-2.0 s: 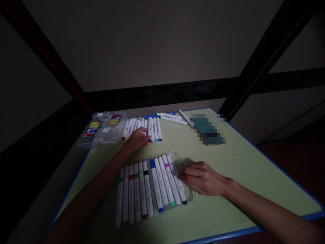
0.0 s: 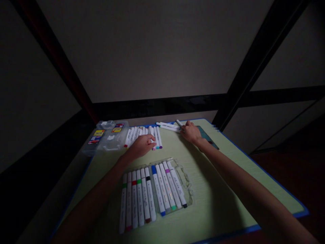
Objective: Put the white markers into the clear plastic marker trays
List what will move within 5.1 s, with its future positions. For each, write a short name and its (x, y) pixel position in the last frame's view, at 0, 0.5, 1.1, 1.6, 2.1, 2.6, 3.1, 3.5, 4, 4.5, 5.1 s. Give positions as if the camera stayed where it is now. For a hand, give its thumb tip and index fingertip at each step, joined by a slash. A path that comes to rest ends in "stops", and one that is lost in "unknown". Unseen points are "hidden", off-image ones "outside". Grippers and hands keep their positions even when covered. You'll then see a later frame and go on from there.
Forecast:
white marker with mint green ends: (171, 129) (171, 129) (170, 127) (173, 126) (167, 129) (164, 135) (166, 139) (168, 139) (171, 141) (179, 154) (180, 166)
left hand: (155, 144)/(155, 144) (155, 145)/(155, 145) (155, 145)/(155, 145) (154, 142)/(154, 139) (151, 136)/(149, 129) (150, 133)/(149, 130) (150, 133)/(150, 134) (152, 136)/(150, 134) (159, 150)/(156, 144) (176, 175)/(175, 164) (189, 198)/(181, 188)
right hand: (181, 131)/(182, 130) (181, 133)/(183, 131) (182, 133)/(183, 133) (182, 133)/(183, 132) (178, 135)/(178, 135) (176, 140)/(176, 140) (176, 143)/(178, 141) (175, 144)/(180, 141) (184, 136)/(184, 134) (181, 137)/(181, 136) (172, 146)/(173, 145)

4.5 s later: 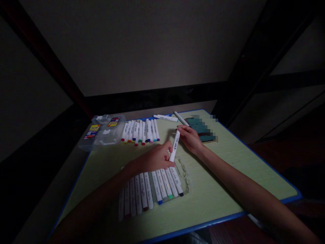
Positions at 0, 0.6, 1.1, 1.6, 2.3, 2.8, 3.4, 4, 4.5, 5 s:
white marker with mint green ends: (175, 146) (175, 158) (176, 162) (176, 167) stops
left hand: (173, 166)/(171, 155) (185, 187)/(178, 178) (185, 192)/(179, 182) (185, 194)/(180, 186) (184, 193)/(182, 189) (178, 196)/(187, 191) (167, 203)/(187, 187) (168, 203)/(187, 187) (170, 198)/(187, 188) (172, 199)/(188, 189)
right hand: (178, 129)/(179, 128) (169, 138)/(170, 137) (167, 143)/(167, 141) (166, 147)/(167, 145) (165, 150)/(168, 148) stops

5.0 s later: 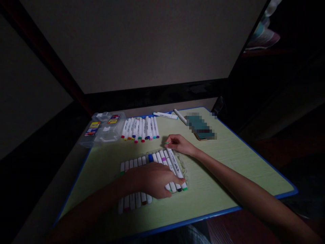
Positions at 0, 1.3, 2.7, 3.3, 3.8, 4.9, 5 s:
white marker with mint green ends: (176, 165) (174, 151) (148, 125) (143, 126) stops
left hand: (171, 194)/(186, 184) (172, 163)/(168, 151) (145, 137)/(144, 133) (142, 135)/(142, 130) (145, 135)/(143, 130) (147, 131)/(143, 126) (147, 130)/(143, 127)
right hand: (164, 147)/(168, 146) (174, 131)/(176, 133) (175, 129)/(175, 129) (174, 131)/(174, 132) (173, 133)/(174, 133) stops

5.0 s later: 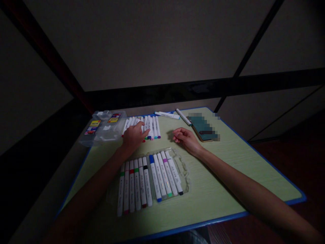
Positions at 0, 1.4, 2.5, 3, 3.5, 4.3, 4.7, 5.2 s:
white marker with gray end: (183, 117) (184, 119) (185, 120) (184, 121) (172, 115) (161, 124) (159, 126) (162, 124)
left hand: (148, 130)/(144, 127) (143, 129)/(144, 129) (144, 129)/(145, 131) (145, 130)/(146, 131) (148, 130)/(148, 127) (148, 124)/(147, 117) (146, 122)/(147, 119) (147, 122)/(147, 119)
right hand: (174, 134)/(174, 134) (186, 131)/(187, 129) (187, 130)/(191, 128) (189, 128)/(191, 127) (182, 128)/(185, 129) (175, 135)/(178, 136) (175, 136)/(178, 137) (179, 132)/(180, 132)

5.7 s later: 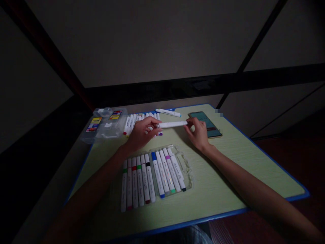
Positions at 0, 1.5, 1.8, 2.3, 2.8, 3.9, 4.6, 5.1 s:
white marker with gray end: (172, 125) (183, 157) (183, 159) (183, 163) (182, 165) stops
left hand: (162, 129)/(161, 125) (186, 171)/(186, 171) (182, 176)/(188, 173) (171, 166)/(183, 163) (171, 166)/(181, 166) (174, 166)/(174, 170) (174, 164)/(170, 169) unknown
right hand: (185, 126)/(186, 123) (174, 135)/(175, 133) (174, 137)/(175, 135) (172, 140)/(173, 138) (171, 144)/(172, 141) stops

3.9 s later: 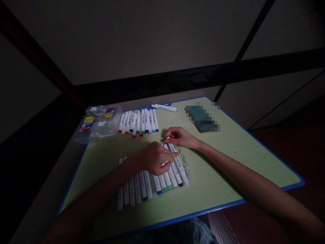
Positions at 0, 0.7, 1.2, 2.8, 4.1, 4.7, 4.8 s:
right hand: (165, 143)/(167, 139) (165, 143)/(167, 139) (165, 142)/(167, 139) (165, 143)/(166, 138) (167, 139)/(167, 137) (171, 136)/(171, 133) (172, 134)/(173, 131)

